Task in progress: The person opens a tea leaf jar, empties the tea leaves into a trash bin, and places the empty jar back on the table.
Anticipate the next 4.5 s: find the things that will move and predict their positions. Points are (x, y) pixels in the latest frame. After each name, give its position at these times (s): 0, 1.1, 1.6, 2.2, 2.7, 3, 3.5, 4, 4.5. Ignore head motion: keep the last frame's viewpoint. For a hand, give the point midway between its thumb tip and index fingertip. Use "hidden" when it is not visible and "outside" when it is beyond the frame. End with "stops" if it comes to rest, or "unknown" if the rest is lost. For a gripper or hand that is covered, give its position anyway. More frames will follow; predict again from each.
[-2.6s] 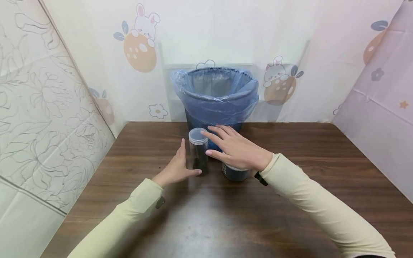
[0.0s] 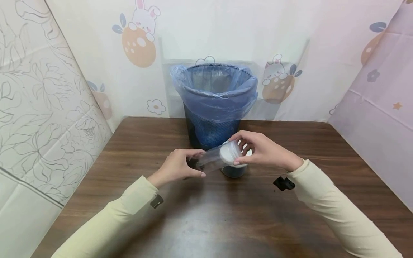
tall clear plastic jar: (212, 160) (209, 162) (208, 163) (208, 166) (206, 164) (206, 165) (204, 165) stops
clear round jar lid: (234, 152) (231, 155) (230, 157) (231, 161) stops
left hand: (212, 165) (208, 167) (207, 168) (207, 171) (206, 170) (205, 170) (203, 170) stops
right hand: (239, 154) (237, 156) (235, 154) (235, 154) (232, 157) (232, 154) (230, 157) (232, 163) (236, 164)

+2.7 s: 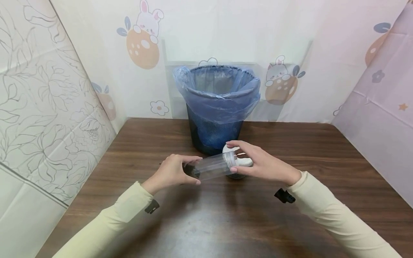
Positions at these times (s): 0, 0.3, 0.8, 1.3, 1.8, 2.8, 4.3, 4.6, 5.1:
tall clear plastic jar: (208, 166) (208, 166) (207, 166) (206, 168) (205, 169) (198, 170) stops
clear round jar lid: (232, 161) (232, 162) (231, 162) (231, 163) (232, 164) (265, 160) (281, 163) stops
left hand: (208, 171) (207, 171) (205, 171) (205, 172) (204, 173) (195, 175) (193, 176) stops
right hand: (235, 158) (235, 155) (233, 158) (235, 164) (238, 165) (270, 162) (283, 164) stops

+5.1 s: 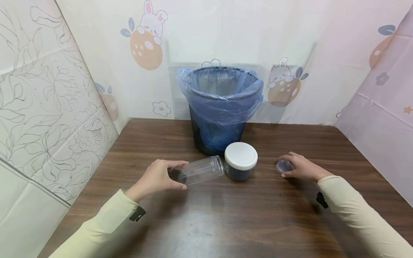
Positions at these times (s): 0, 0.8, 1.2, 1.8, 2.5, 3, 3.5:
tall clear plastic jar: (197, 171) (190, 158) (184, 144) (182, 128) (182, 93) (190, 73) (198, 70)
left hand: (193, 176) (185, 164) (180, 151) (178, 135) (177, 101) (183, 77) (192, 72)
right hand: (286, 169) (282, 135) (279, 113) (273, 88) (267, 71) (264, 72) (261, 79)

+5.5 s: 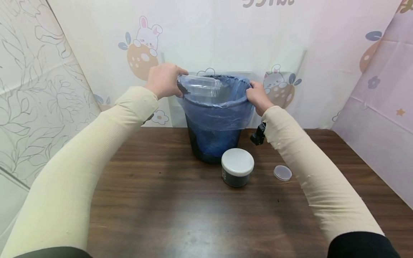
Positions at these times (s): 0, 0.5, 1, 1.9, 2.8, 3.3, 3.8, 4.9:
left hand: (190, 84) (188, 82) (188, 82) (191, 79) (194, 73) (198, 73) (200, 72) (201, 75)

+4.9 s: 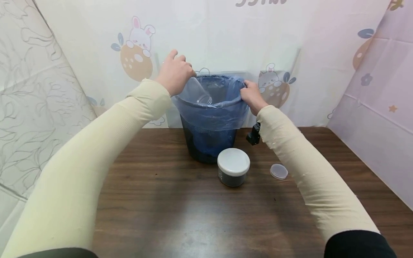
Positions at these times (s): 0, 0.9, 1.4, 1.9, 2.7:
tall clear plastic jar: (194, 90) (198, 82) (198, 77) (202, 79) (188, 125)
left hand: (194, 75) (188, 72) (192, 77) (197, 85) (197, 133)
right hand: (249, 86) (249, 77) (232, 78) (223, 66) (196, 102)

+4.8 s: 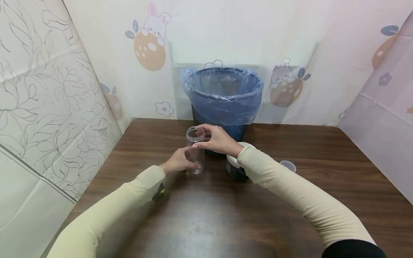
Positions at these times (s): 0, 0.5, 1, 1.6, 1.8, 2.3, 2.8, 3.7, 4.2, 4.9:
dark tub with white lid: (236, 165) (236, 165) (236, 165) (241, 163) (240, 163) (241, 160) (242, 163) (237, 168) (234, 174) (232, 176)
left hand: (206, 160) (200, 163) (190, 173) (233, 178) (239, 172) (247, 163) (247, 162) (243, 167) (240, 173) (237, 177)
right hand: (200, 138) (210, 143) (233, 148) (243, 152) (241, 154) (242, 154) (243, 154) (240, 164) (239, 161) (236, 173)

